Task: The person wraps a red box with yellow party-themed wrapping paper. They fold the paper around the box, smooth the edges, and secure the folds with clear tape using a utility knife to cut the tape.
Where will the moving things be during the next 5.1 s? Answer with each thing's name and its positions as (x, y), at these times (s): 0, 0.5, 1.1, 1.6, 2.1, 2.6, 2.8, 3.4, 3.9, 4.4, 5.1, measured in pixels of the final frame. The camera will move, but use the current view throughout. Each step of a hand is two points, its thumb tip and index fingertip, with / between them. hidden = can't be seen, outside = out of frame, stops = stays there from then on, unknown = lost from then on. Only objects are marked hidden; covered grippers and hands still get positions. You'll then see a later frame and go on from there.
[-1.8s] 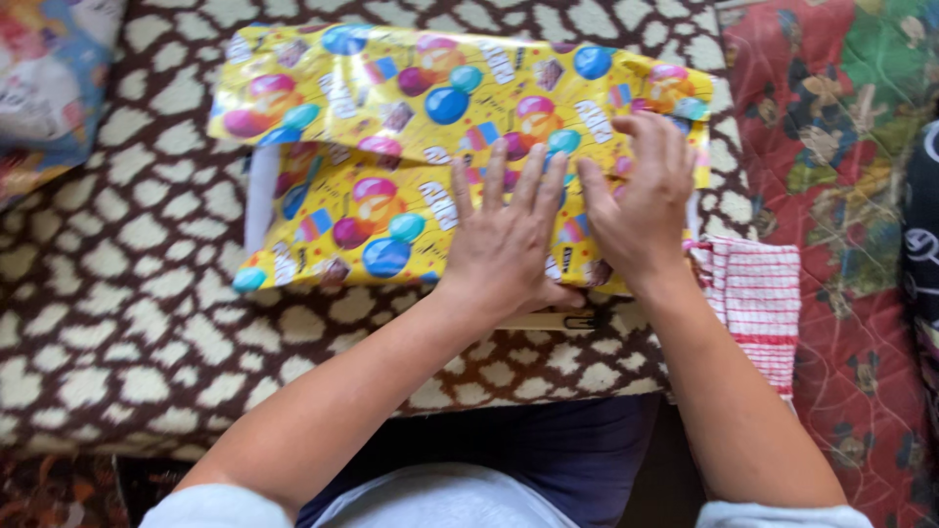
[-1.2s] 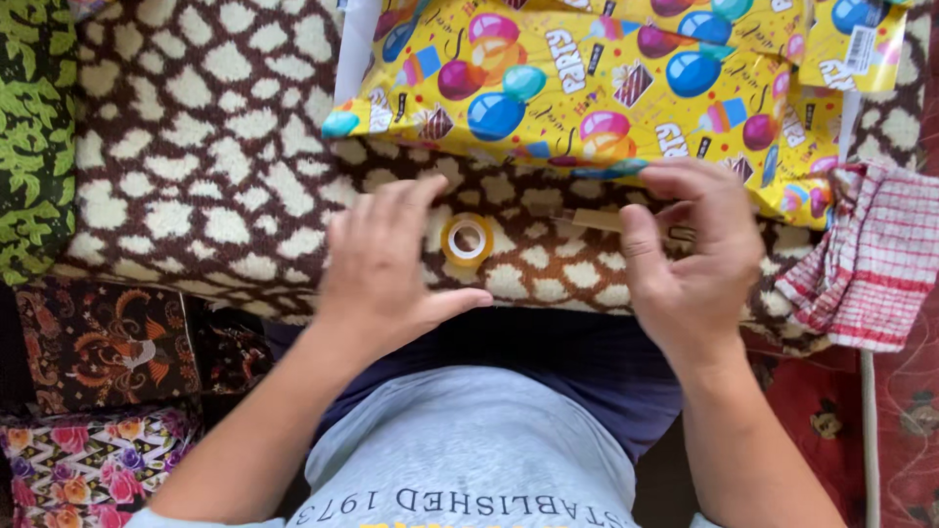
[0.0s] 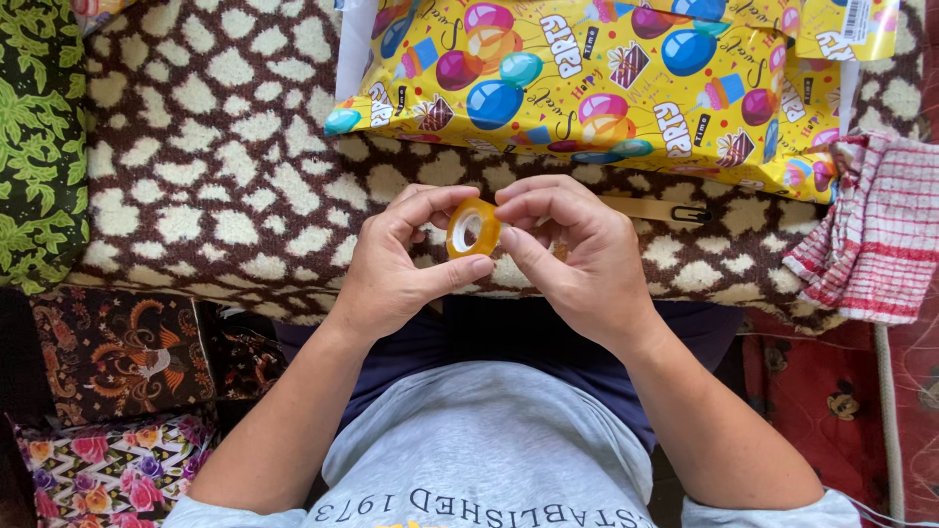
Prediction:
yellow roll of clear tape: (472, 232) (471, 244) (472, 250) (494, 253) (496, 263) (495, 273) (498, 279) (499, 283) (475, 271) (474, 263) (468, 260)
cream-handled utility knife: (638, 210) (638, 210) (638, 210) hidden hidden hidden hidden hidden (593, 212) (593, 248) (547, 241)
left hand: (487, 268)/(475, 195) (492, 274)/(478, 196) (503, 267)/(483, 204) (520, 282)/(498, 208) (522, 278)/(502, 219) (521, 281)/(489, 204) (529, 289)/(500, 215) (528, 296)/(517, 228) (501, 282)/(489, 203) (505, 280)/(489, 202) (512, 274)/(487, 198)
right hand: (507, 235)/(499, 217) (499, 228)/(503, 218) (500, 211)/(508, 202) (518, 196)/(524, 190) (522, 192)/(531, 185) (519, 197)/(530, 194) (518, 198)/(529, 194) (515, 203)/(524, 189) (609, 235)/(613, 198) (608, 260)/(596, 233) (567, 262)/(550, 228)

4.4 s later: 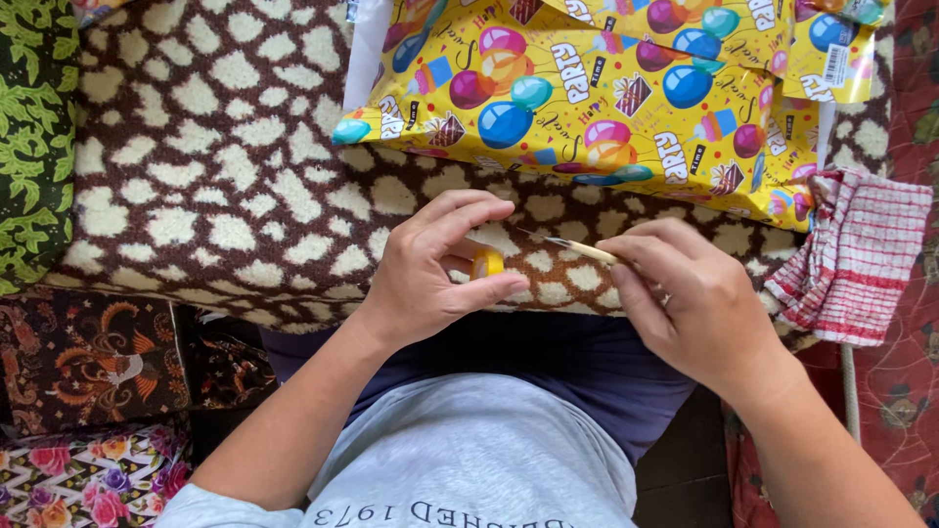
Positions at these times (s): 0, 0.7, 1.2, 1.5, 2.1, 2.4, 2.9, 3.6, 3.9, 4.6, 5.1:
yellow roll of clear tape: (487, 267) (480, 263) (481, 263) (487, 259) (475, 259) (485, 272) (482, 241) (481, 230) stops
cream-handled utility knife: (602, 257) (557, 248) (545, 247) (542, 245) (588, 225) (622, 228) stops
box in yellow party wrapping paper: (594, 70) (594, 70) (594, 70) (594, 70) (594, 70) (594, 70) (594, 70) (594, 70) (614, 42) (621, 46) (622, 36)
left hand: (520, 284)/(507, 208) (525, 278)/(505, 203) (527, 278)/(506, 201) (525, 276)/(504, 201) (514, 282)/(474, 158) (524, 304)/(488, 172) (516, 270)/(506, 163) (538, 204)/(587, 2) (542, 187)/(568, 16) (524, 190)/outside (529, 176)/outside
right hand: (619, 269)/(609, 242) (580, 269)/(566, 235) (575, 277)/(562, 233) (573, 275)/(560, 232) (608, 251)/(603, 217) (564, 230)/(577, 187) (594, 172)/(593, 162) (755, 73)/(831, 7) (639, 37)/outside (574, 55)/outside outside

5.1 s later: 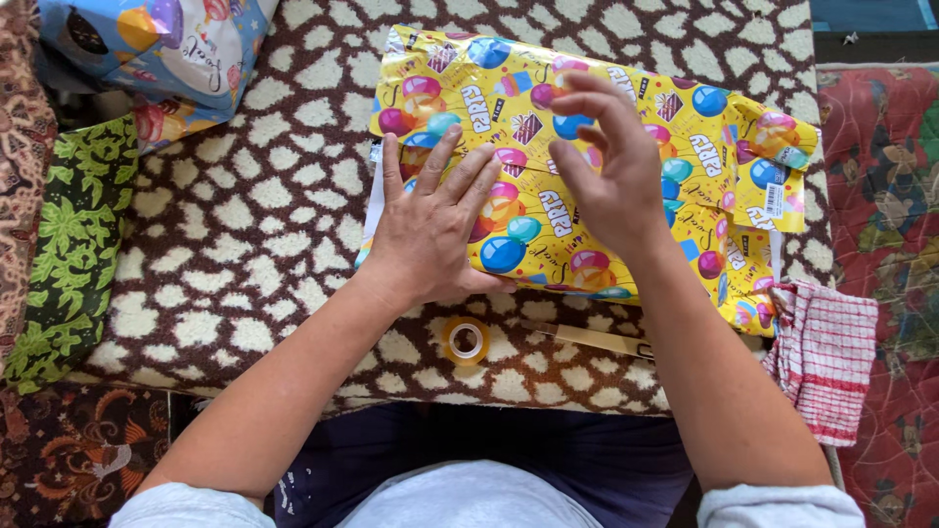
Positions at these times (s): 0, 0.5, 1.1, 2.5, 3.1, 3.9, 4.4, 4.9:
left hand: (509, 292)/(491, 160) (520, 281)/(483, 173) (517, 282)/(480, 176) (518, 283)/(483, 175) (516, 285)/(483, 176) (516, 290)/(487, 169) (511, 278)/(501, 156) (488, 364)/(453, 251)
right hand: (552, 147)/(557, 109) (535, 125)/(532, 119) (514, 147)/(517, 141) (502, 143)/(518, 133) (505, 143)/(529, 117) (524, 162)/(565, 121) (657, 224)/(703, 178) (604, 367)/(622, 325)

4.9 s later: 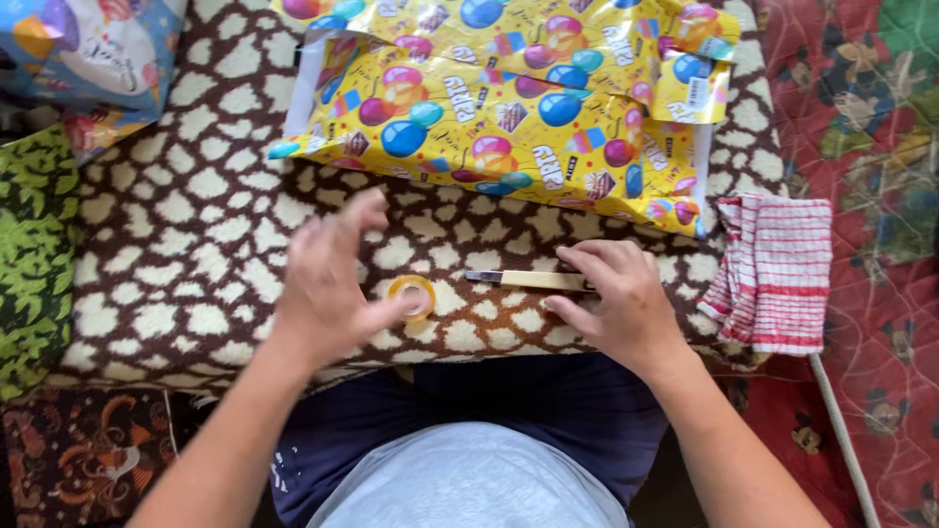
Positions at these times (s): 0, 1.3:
yellow roll of clear tape: (411, 298) (200, 285)
cream-handled utility knife: (540, 279) (296, 235)
left hand: (429, 304)/(376, 196) (232, 298)/(106, 269)
right hand: (555, 297)/(565, 252) (305, 266)/(320, 250)

